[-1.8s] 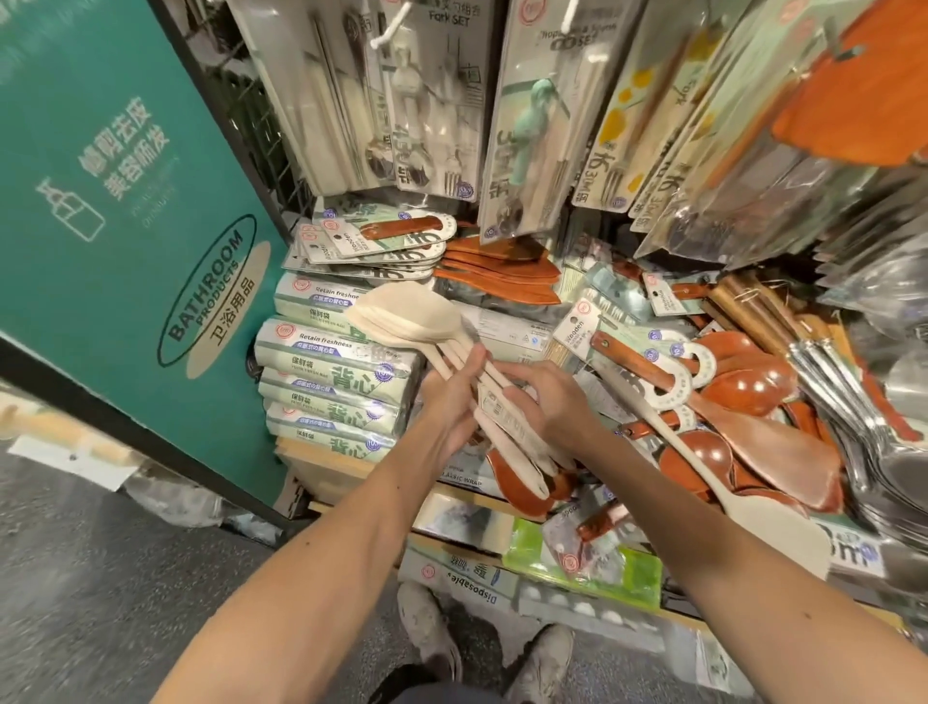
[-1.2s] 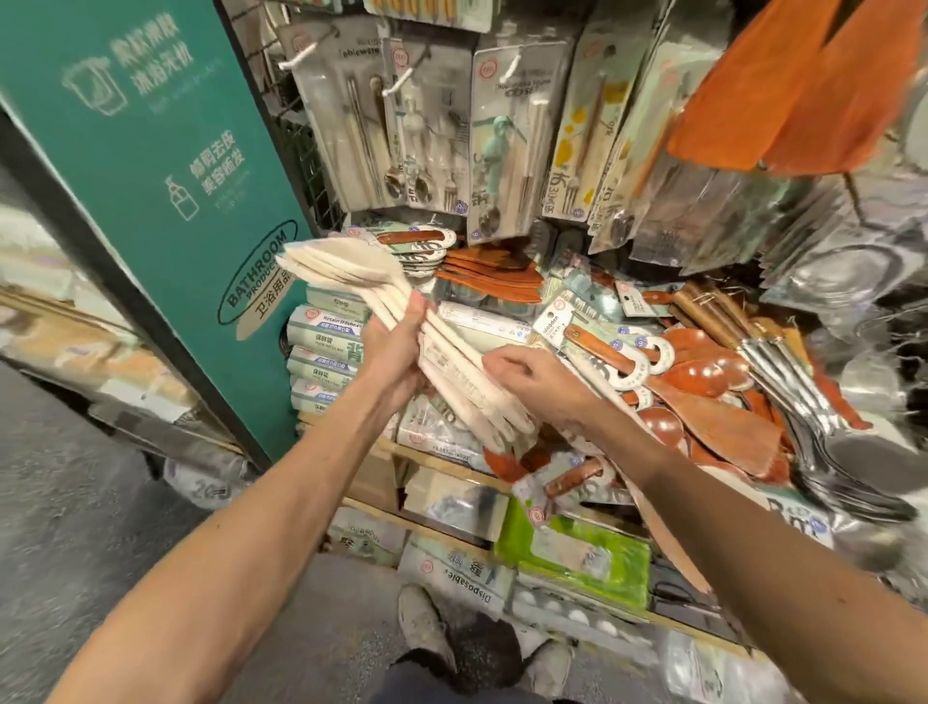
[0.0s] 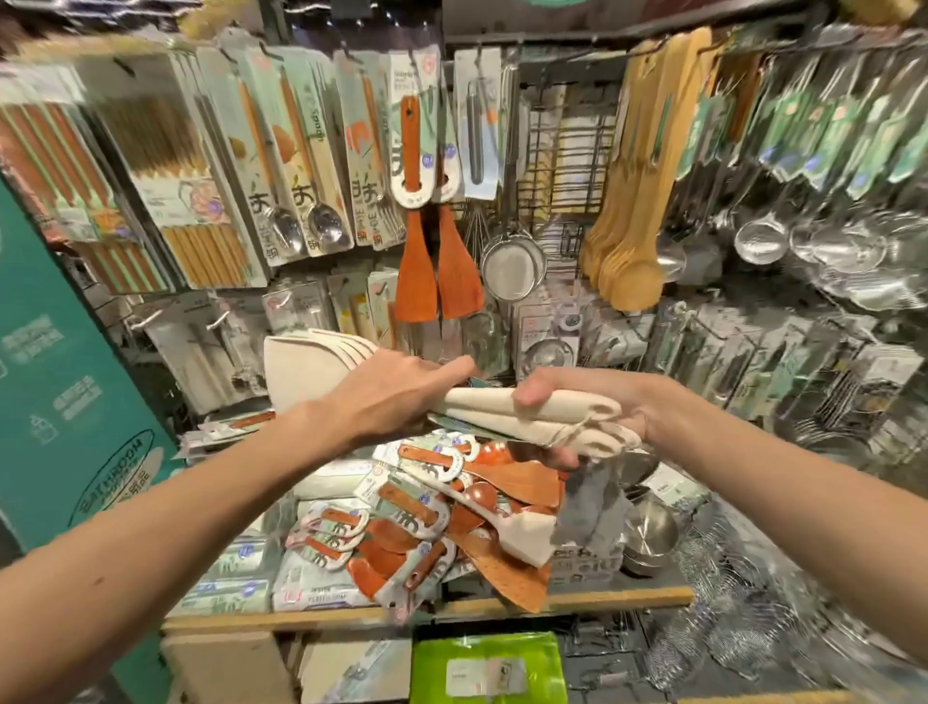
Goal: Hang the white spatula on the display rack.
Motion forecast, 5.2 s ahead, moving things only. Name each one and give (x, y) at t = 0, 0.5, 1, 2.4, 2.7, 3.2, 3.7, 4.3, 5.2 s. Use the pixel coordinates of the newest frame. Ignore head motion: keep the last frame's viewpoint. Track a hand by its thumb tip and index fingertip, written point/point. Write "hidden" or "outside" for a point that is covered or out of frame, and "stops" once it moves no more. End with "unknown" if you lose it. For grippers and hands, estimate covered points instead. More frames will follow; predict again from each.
bunch of white spatulas: (457, 399) (394, 465) (501, 475) (697, 324) (701, 301) (726, 260) (727, 240) (727, 237) (731, 247)
white spatula: hidden hidden hidden (611, 320) (596, 278) (639, 233) (644, 210) (667, 182) (623, 187)
left hand: (429, 404)/(462, 367) (480, 398)/(473, 368) (558, 411)/(571, 338) (574, 234)/(585, 247) (604, 208)/(617, 224) (642, 110)/(641, 169) (659, 64)/(649, 84) (678, 59)/(672, 69) (635, 81)/(631, 94)
right hand: (524, 409)/(497, 440) (563, 341)/(498, 364) (541, 324)/(530, 320) (671, 231)/(675, 234) (678, 209)/(685, 211) (699, 167)/(707, 166) (694, 155)/(704, 148) (691, 159)/(699, 156) (698, 164)/(695, 171)

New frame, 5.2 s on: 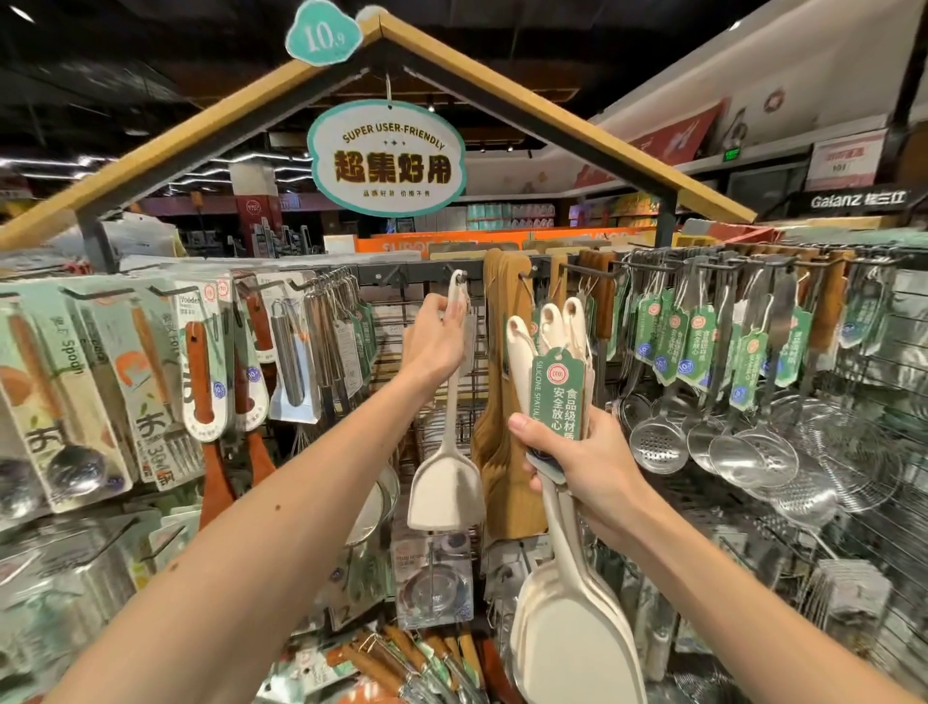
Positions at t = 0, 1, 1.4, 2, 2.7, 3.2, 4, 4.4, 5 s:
bunch of white spatulas: (566, 537) outside outside (589, 601) (582, 546) (587, 544) (586, 545) (548, 577) hidden
white spatula: (451, 421) (469, 461) (469, 461) (469, 461) (469, 461) (469, 461) (469, 461) hidden hidden
white spatula: hidden outside outside (423, 533) (471, 482) (470, 497) (453, 439) (444, 389) (444, 389)
left hand: (459, 299)/(461, 308) (419, 512)/(437, 525) (352, 505)/(369, 516) (441, 327)/(454, 344) (460, 296)/(473, 315) (461, 315)/(472, 330) (453, 314)/(452, 321) (530, 381)/(516, 374) (436, 371)/(443, 374)
right hand: (508, 420)/(517, 418) (472, 602)/(468, 570) (519, 601)/(524, 607) (513, 465)/(522, 472) (507, 436)/(517, 443) (514, 438)/(522, 440) (511, 432)/(519, 434) (477, 472)/(488, 467) (497, 400)/(475, 428)

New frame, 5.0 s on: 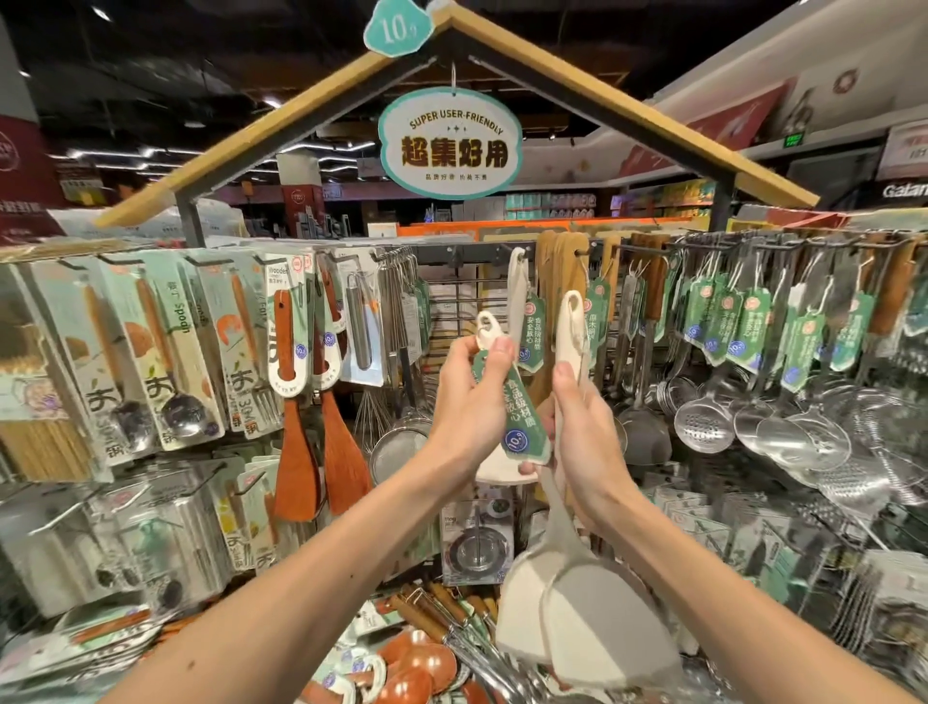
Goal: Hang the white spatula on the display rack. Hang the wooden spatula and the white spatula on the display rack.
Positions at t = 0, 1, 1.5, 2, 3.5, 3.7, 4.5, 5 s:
white spatula: (568, 501) (546, 429) (520, 389) (527, 435) hidden hidden hidden hidden
white spatula: (548, 501) (460, 476) (473, 474) (519, 439) (526, 393) (384, 503) stops
left hand: (506, 332)/(510, 337) (476, 299)/(486, 301) (488, 309)/(492, 312) (517, 292)/(523, 299) (516, 312)/(508, 307) (499, 382)/(487, 400) outside outside
right hand: (558, 362)/(536, 387) (524, 301)/(515, 312) (508, 338)/(520, 340) (532, 357)/(518, 362) (523, 384)/(536, 379) (527, 480)/(533, 485) outside outside

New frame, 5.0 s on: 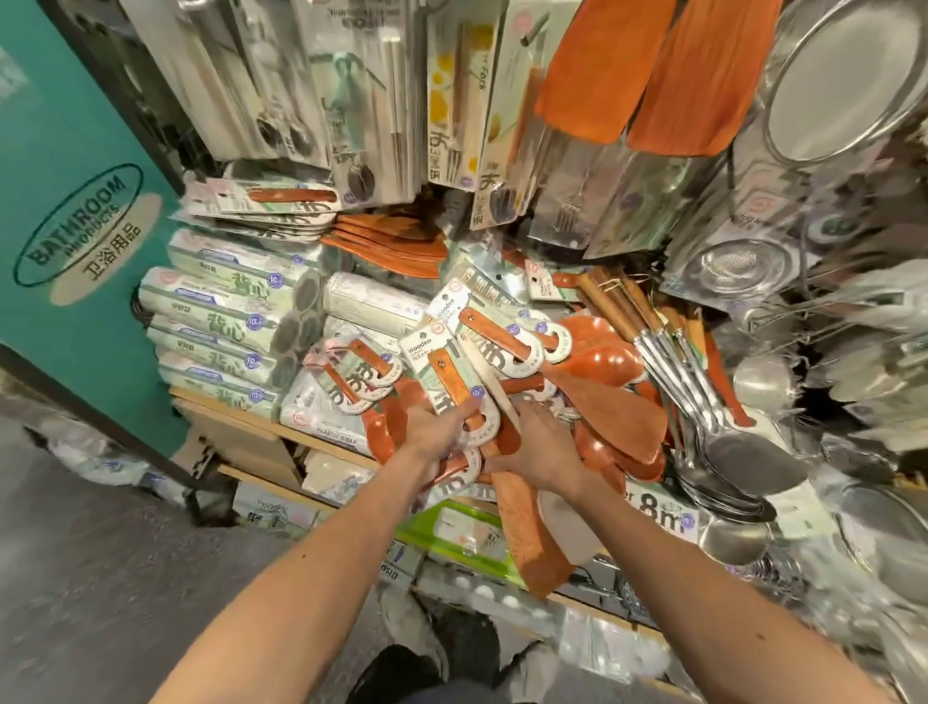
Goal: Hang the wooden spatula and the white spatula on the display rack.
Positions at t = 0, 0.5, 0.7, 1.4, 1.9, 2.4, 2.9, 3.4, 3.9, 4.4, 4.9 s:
white spatula: (525, 443) (504, 442) (492, 446) (402, 492) (362, 554) (413, 534) (374, 475) (356, 390) (507, 516) hidden hidden
wooden spatula with card label: (490, 450) (476, 434) (468, 431) (398, 464) (358, 521) (414, 517) (374, 459) (363, 371) (558, 529) hidden hidden
wooden rice spoon with card label: hidden hidden (513, 376) (476, 428) (474, 402) (474, 399) (474, 371) (551, 306) (905, 385) outside hidden
wooden rice spoon with card label: hidden hidden hidden (438, 522) (438, 522) (438, 522) (417, 452) (467, 448) hidden hidden hidden
left hand: (483, 402)/(470, 405) (516, 378)/(441, 367) (504, 386)/(438, 366) (420, 427)/(382, 394) (368, 477)/(327, 456) (412, 457)/(353, 464) (385, 397)/(337, 389) (390, 298)/(340, 267) (607, 263)/(482, 163) unknown
right hand: (482, 464)/(511, 403) (486, 440)/(498, 390) (484, 440)/(491, 388) (506, 438)/(499, 405) (515, 436)/(510, 409) (513, 424)/(512, 403) (499, 389)/(506, 392) (578, 307)/(562, 330) (856, 377)/(839, 424) outside outside

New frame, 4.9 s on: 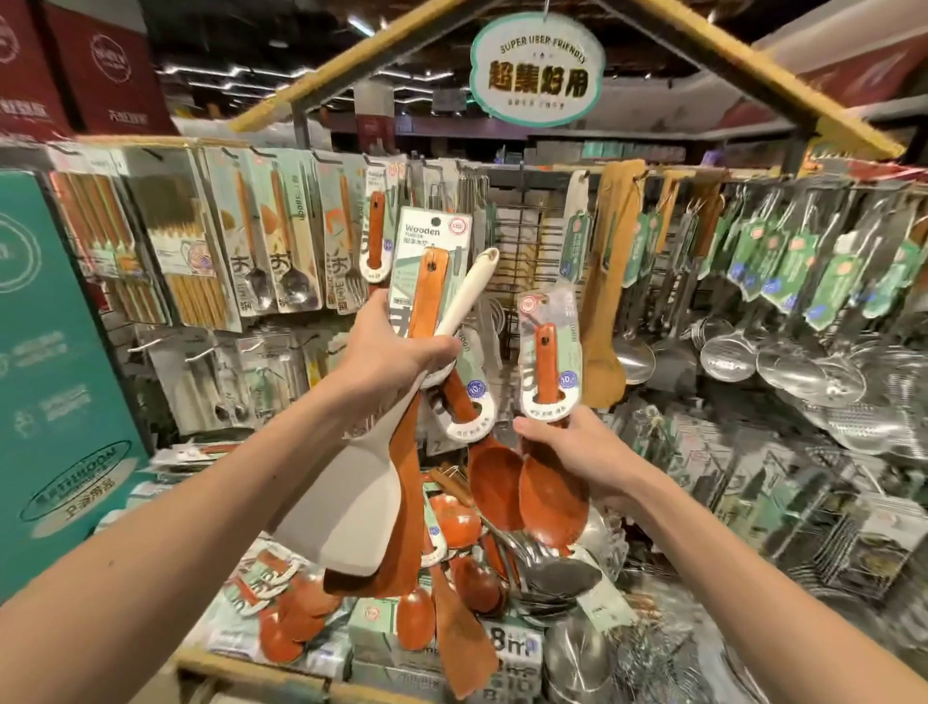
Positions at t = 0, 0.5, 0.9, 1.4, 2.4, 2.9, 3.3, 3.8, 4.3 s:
white spatula: (389, 424) (361, 371) (390, 348) (418, 313) (395, 327) (420, 363) (393, 322) (423, 319) (425, 318)
wooden spatula with card label: (406, 414) (377, 359) (407, 335) (431, 296) (411, 319) (433, 348) (400, 295) (430, 299) (430, 294)
wooden rice spoon with card label: (550, 421) (473, 355) (495, 291) (526, 231) (486, 226) (486, 226) (486, 226) (486, 226) hidden
wooden rice spoon with card label: (473, 428) (411, 363) (441, 327) (482, 290) (459, 322) (491, 356) (541, 324) (525, 262) (520, 259)
left hand: (460, 349)/(420, 304) (422, 312)/(398, 275) (451, 280)/(410, 248) (480, 238)/(430, 211) (457, 264)/(420, 232) (467, 292)/(429, 256) (433, 243)/(381, 220) (465, 235)/(409, 210) (470, 236)/(416, 214)
right hand: (510, 422)/(510, 423) (490, 351)/(486, 354) (516, 271)/(507, 275) (521, 203)/(519, 225) (511, 265)/(529, 274) (471, 338)/(473, 338) (535, 298)/(533, 302) (519, 229)/(521, 241) (512, 228)/(513, 240)

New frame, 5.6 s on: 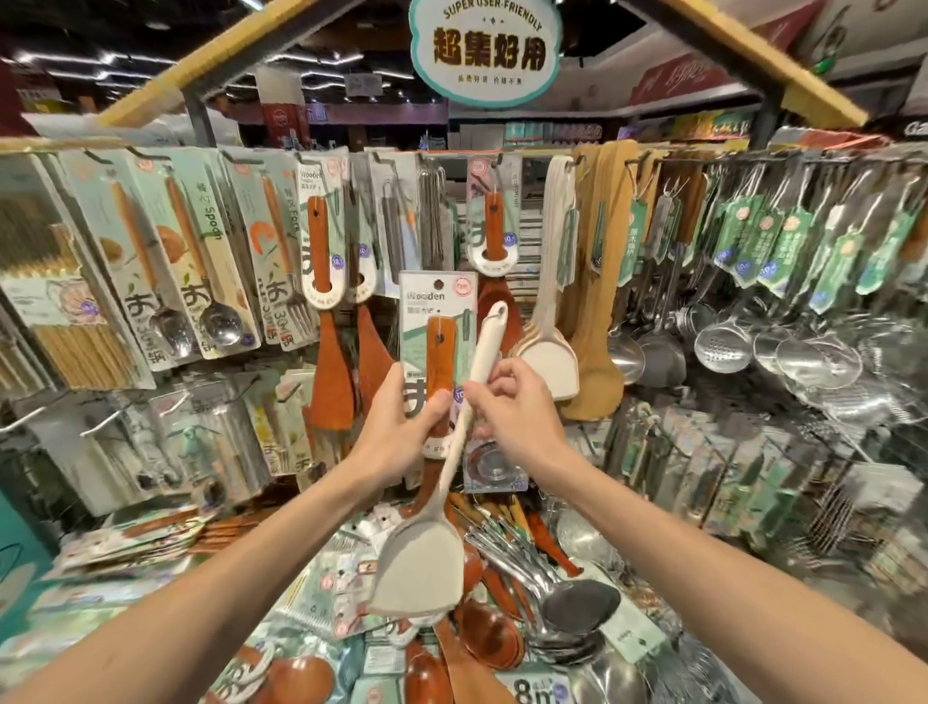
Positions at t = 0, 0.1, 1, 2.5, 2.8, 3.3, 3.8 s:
white spatula: (450, 467) (474, 463) (440, 426) (385, 373) (399, 377) (418, 381) (454, 424)
wooden spatula with card label: (435, 421) (433, 441) (228, 407) (324, 312) (367, 303) (355, 295) (334, 285)
left hand: (446, 394)/(440, 376) (442, 388)/(438, 367) (206, 304)/(227, 313) (314, 233)/(316, 240) (365, 259)/(330, 243) (364, 279)/(298, 231) (469, 307)/(472, 290)
right hand: (467, 384)/(481, 384) (486, 379)/(495, 376) (403, 330)/(415, 334) (369, 280)/(378, 282) (386, 283)/(398, 286) (412, 294)/(419, 299) (453, 344)/(455, 340)

